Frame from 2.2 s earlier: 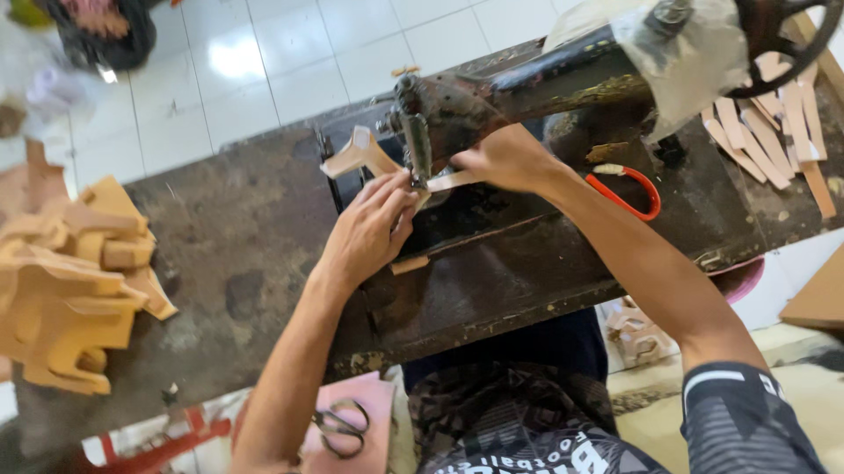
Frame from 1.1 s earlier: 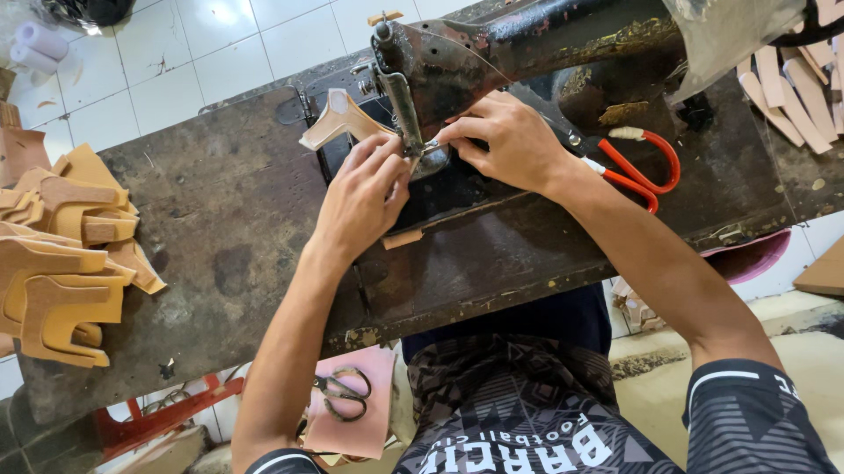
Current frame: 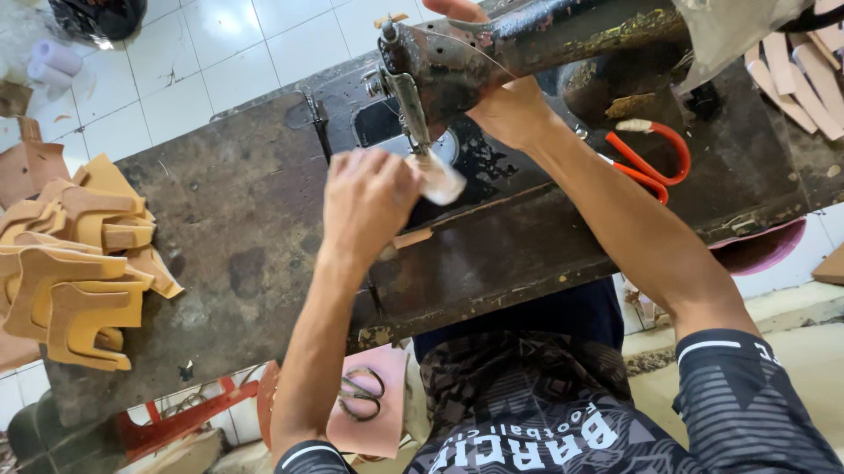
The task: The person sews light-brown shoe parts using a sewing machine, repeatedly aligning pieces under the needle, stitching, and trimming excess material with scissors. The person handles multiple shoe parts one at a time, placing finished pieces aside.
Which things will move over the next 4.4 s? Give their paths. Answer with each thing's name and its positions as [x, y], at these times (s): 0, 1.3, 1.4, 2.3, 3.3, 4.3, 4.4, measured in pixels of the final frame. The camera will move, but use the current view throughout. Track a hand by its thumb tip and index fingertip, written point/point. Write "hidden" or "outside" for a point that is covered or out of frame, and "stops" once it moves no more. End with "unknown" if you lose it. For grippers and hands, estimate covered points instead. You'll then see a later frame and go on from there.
light-brown branched shoe part: [433, 178] [435, 173] [434, 170] [464, 191] [468, 178] [466, 166] [466, 164]
left hand: [416, 172]/[402, 166] [410, 186]/[416, 165] [409, 185]/[415, 162] [440, 187]/[429, 178] [399, 161]/[399, 151] stops
right hand: [435, 90]/[436, 27] [452, 111]/[466, 126] [453, 112]/[467, 128] [449, 109]/[440, 103] [448, 109]/[437, 99] [445, 104]/[441, 112] [443, 105]/[442, 115]

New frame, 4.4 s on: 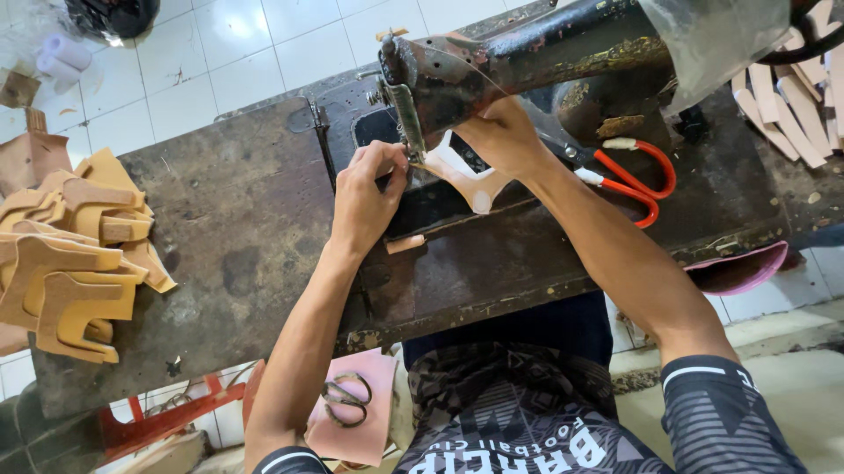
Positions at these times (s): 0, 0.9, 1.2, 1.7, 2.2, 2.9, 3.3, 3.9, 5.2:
light-brown branched shoe part: [462, 175] [423, 172] [420, 172] [419, 171] [421, 176] [419, 167] [417, 166] [355, 118] [339, 261]
left hand: [400, 166]/[397, 160] [420, 187]/[406, 145] [420, 189]/[404, 149] [426, 197]/[403, 149] [419, 189]/[402, 146] [415, 174]/[408, 146] [413, 168]/[410, 148] [412, 176]/[405, 151] [439, 209]/[419, 179]
right hand: [442, 116]/[440, 127] [440, 120]/[439, 119] [445, 177]/[443, 166] [449, 186]/[439, 174] [449, 184]/[436, 172] [448, 184]/[436, 172] [445, 122]/[455, 132] [444, 125]/[436, 124] [440, 125]/[429, 120]

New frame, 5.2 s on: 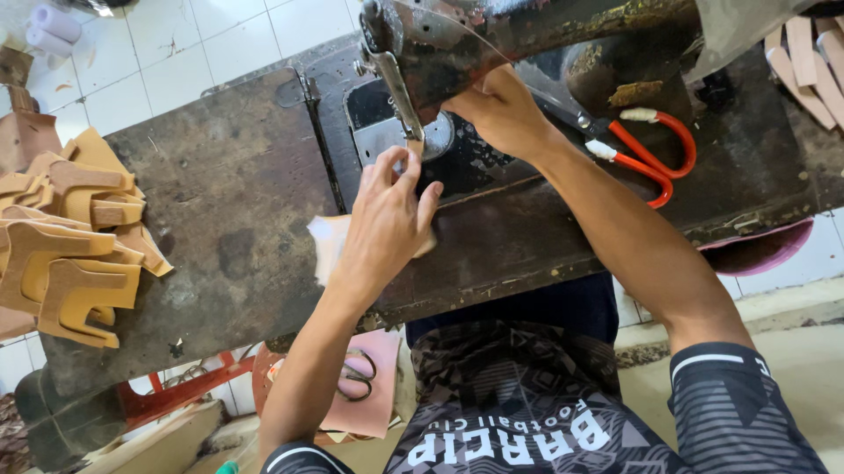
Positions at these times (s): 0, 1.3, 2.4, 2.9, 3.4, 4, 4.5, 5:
light-brown branched shoe part: [335, 244] [437, 198] [427, 165] [412, 155] [396, 142] [331, 120] [355, 102] [355, 102]
light-brown shoe part with yellow backing: hidden hidden hidden hidden hidden hidden [46, 246] [371, 258]
left hand: [438, 188]/[417, 156] [428, 183]/[417, 152] [420, 149]/[386, 126] [433, 170]/[394, 137] [413, 153]/[385, 128] [405, 146]/[388, 94] [101, 262]/[70, 243] [332, 243]/[320, 219]
right hand: [438, 96]/[426, 91] [451, 155]/[433, 145] [453, 153]/[434, 143] [453, 154]/[434, 142] [452, 156]/[434, 143] [456, 148]/[440, 138] [460, 132]/[453, 130] [432, 251]/[424, 199]

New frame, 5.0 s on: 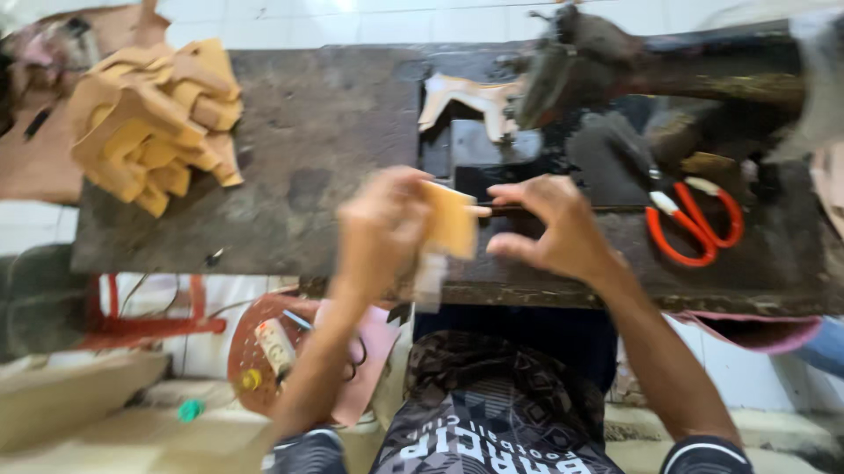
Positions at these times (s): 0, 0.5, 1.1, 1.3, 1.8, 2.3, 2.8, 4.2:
light-brown shoe part with yellow backing: [444, 226] [552, 248] [512, 177] [497, 233] [484, 268] [502, 276] [530, 240] [548, 202]
left hand: [413, 202]/[414, 176] [518, 223]/[521, 218] [461, 202]/[466, 184] [508, 241]/[476, 203] [495, 214]/[491, 226] [509, 212]/[502, 206] [502, 232]/[501, 214] [495, 205]/[502, 190]
right hand: [495, 241]/[504, 193] [535, 212]/[535, 212] [555, 208]/[541, 192] [531, 228]/[531, 220] [513, 247]/[504, 231] [524, 262]/[510, 250] [554, 238]/[548, 234] [534, 137]/[537, 124]

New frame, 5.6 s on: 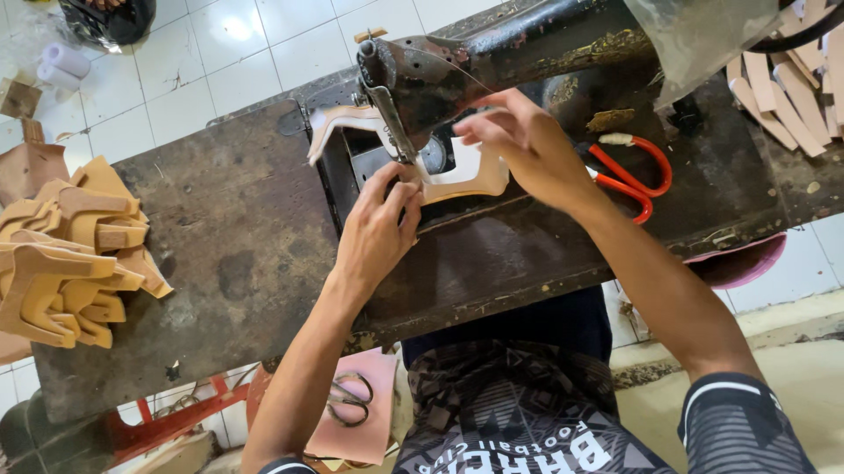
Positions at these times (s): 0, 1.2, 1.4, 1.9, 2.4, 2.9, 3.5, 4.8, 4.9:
light-brown branched shoe part: [348, 118] [322, 115] [325, 116] [353, 187] [688, 252] [687, 349] [730, 310] hidden hidden
light-brown shoe part with yellow backing: [468, 178] [449, 166] [449, 166] [449, 166] [449, 166] [449, 166] [449, 166] [460, 150] [463, 150]
red-handled scissors: [615, 171] [503, 179] [504, 175] [593, 168] [612, 172] stops
left hand: [418, 198]/[413, 190] [383, 87]/[374, 61] [386, 88]/[376, 63] [345, 176]/[335, 195] [662, 277]/[661, 260] [681, 264]/[684, 258] [682, 264]/[688, 258] [424, 183]/[424, 152] [427, 185]/[428, 154]
right hand: [479, 128]/[472, 111] [485, 199]/[504, 156] [488, 194]/[512, 168] [552, 219]/[571, 181] [673, 283]/[669, 276] [701, 330]/[697, 333] [649, 308]/[636, 313] [443, 175]/[445, 150] [445, 173]/[447, 152]

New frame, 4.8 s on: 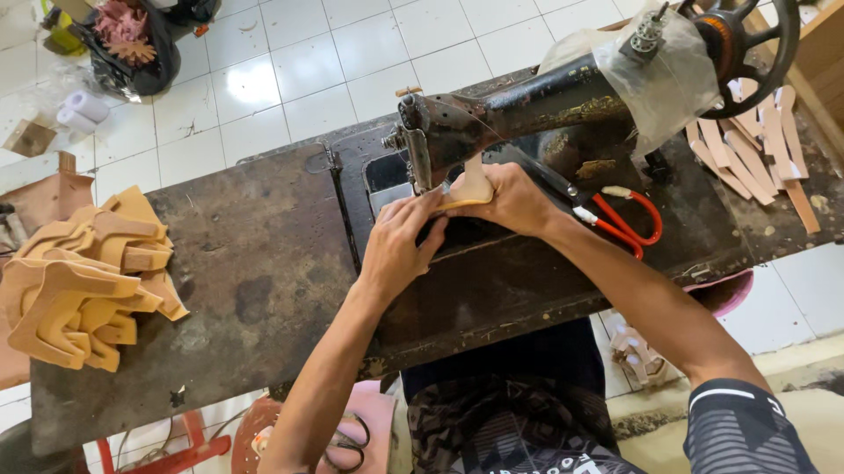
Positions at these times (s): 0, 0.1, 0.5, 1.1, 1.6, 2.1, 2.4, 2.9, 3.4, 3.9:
light-brown shoe part with yellow backing: [467, 191] [469, 191] [469, 188] [467, 189] [476, 191] [472, 203] [454, 212] [453, 213] [451, 212] [450, 219]
left hand: [435, 219]/[435, 191] [436, 221]/[439, 193] [440, 212]/[437, 194] [438, 211]/[438, 186] [456, 207]/[456, 188] [454, 221]/[456, 207] [455, 237]/[457, 211] [454, 239]/[454, 212] [443, 239]/[447, 217] [433, 241]/[440, 218]
right hand: [452, 212]/[453, 191] [453, 211]/[455, 193] [459, 204]/[460, 189] [454, 207]/[456, 189] [457, 206]/[467, 190] [461, 212]/[470, 201] [480, 229]/[478, 211] [480, 227]/[485, 208] [481, 236]/[482, 216] [474, 244]/[476, 224]

